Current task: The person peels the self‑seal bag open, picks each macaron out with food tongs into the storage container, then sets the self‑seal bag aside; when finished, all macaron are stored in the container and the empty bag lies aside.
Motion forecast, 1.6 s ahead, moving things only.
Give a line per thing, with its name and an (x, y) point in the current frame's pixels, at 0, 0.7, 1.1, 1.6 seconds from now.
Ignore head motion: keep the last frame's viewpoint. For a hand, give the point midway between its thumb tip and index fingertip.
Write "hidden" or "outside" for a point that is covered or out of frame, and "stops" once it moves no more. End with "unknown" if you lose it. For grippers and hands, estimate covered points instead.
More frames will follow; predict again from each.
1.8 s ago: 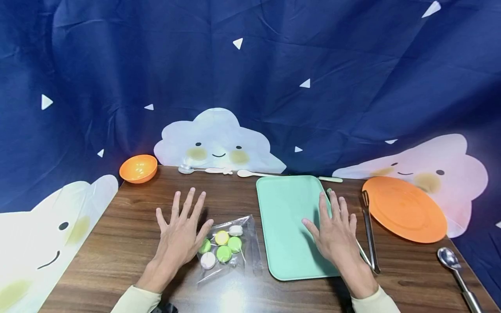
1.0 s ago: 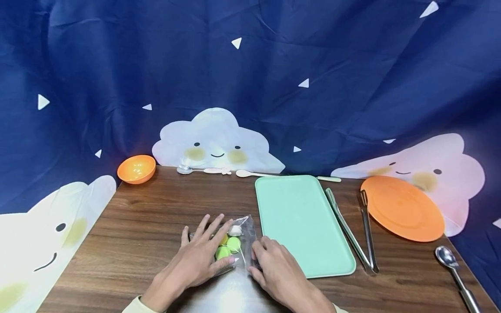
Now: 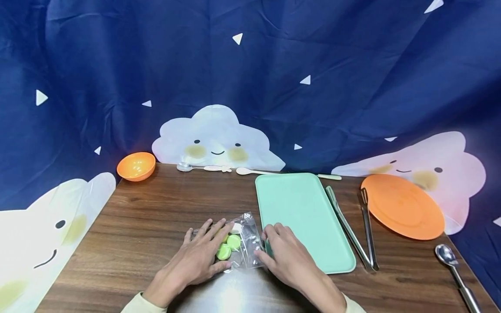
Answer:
right hand: (267, 247) (270, 234) (259, 224) (265, 219)

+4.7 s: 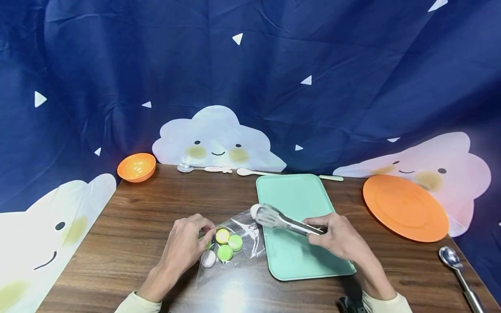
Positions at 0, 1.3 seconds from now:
metal food tongs: (296, 226) (308, 194)
pale pink macaron: (257, 211) (269, 184)
right hand: (310, 232) (322, 201)

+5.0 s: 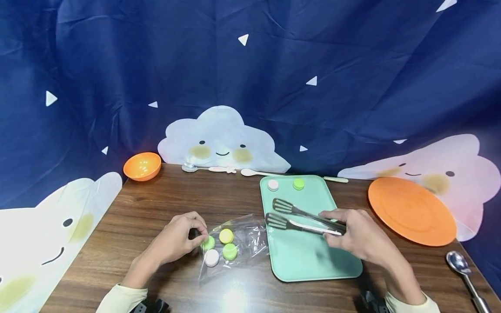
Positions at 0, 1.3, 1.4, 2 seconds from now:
metal food tongs: (308, 222) (295, 241) (290, 243) (263, 249)
right hand: (328, 226) (313, 242) (307, 243) (284, 250)

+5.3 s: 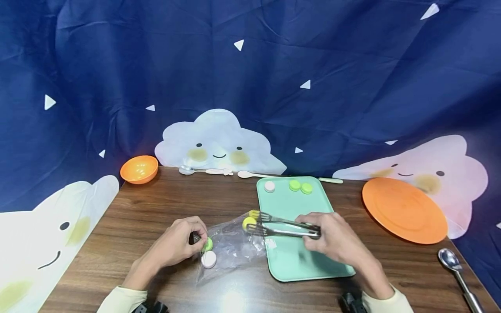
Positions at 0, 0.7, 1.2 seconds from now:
metal food tongs: (286, 227) (305, 212) (298, 232)
yellow macaron: (250, 223) (273, 204) (273, 205)
right hand: (307, 232) (324, 217) (312, 237)

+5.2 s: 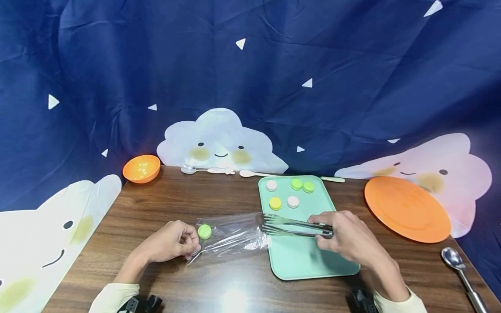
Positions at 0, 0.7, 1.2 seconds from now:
metal food tongs: (299, 228) (248, 234) (249, 233)
green macaron: (204, 231) (204, 231) (216, 234)
left hand: (202, 249) (215, 251) (214, 247)
right hand: (319, 231) (270, 237) (271, 235)

